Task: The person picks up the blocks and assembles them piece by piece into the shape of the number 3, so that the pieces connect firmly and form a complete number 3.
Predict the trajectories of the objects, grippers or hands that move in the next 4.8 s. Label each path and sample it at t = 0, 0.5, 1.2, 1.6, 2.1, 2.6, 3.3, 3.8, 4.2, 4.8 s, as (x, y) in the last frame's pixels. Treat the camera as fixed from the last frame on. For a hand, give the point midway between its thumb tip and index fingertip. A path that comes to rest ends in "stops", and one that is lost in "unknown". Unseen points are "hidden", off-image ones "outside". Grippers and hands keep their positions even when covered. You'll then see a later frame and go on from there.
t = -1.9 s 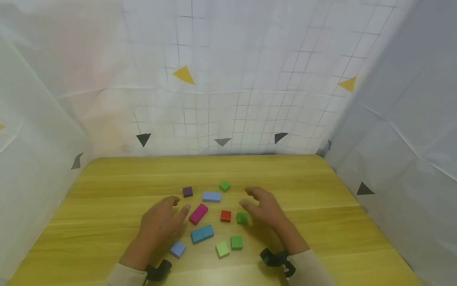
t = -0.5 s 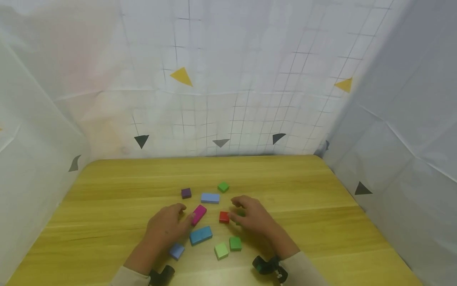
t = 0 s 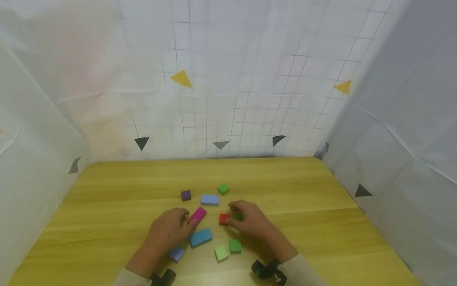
long magenta block: (198, 216) (197, 217) (197, 216) (197, 217) (198, 217) (199, 218) (201, 218) (203, 219) stops

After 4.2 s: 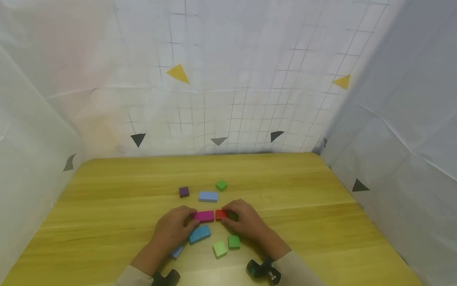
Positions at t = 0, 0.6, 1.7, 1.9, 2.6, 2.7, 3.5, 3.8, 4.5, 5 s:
right hand: (226, 215) (225, 216) (225, 215) (226, 215) (231, 212) (232, 212) (241, 216) (244, 216) stops

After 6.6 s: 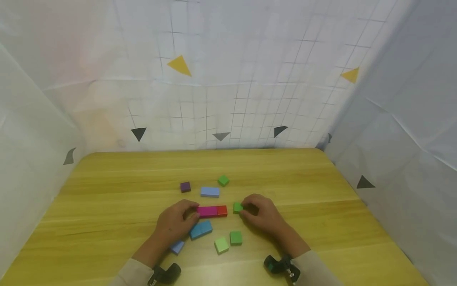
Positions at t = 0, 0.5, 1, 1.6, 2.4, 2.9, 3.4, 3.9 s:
green square block: (238, 207) (237, 206) (236, 204) (234, 202) (231, 200) stops
right hand: (246, 210) (245, 208) (243, 206) (242, 204) (239, 201) stops

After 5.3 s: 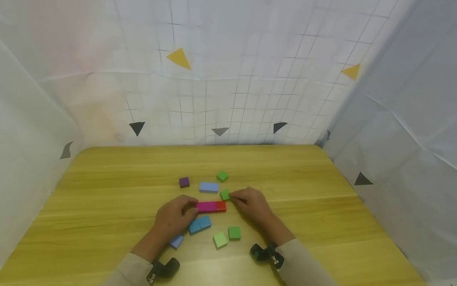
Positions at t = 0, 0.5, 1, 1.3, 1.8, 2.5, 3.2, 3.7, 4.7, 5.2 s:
right hand: (235, 198) (234, 198) (235, 199) (234, 199) (234, 200) (234, 200) (234, 201) (233, 201) (237, 204) (242, 216)

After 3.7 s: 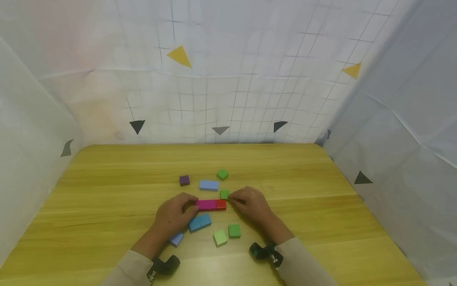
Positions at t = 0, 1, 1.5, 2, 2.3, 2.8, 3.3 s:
right hand: (234, 200) (237, 203) (242, 214) (240, 226) stops

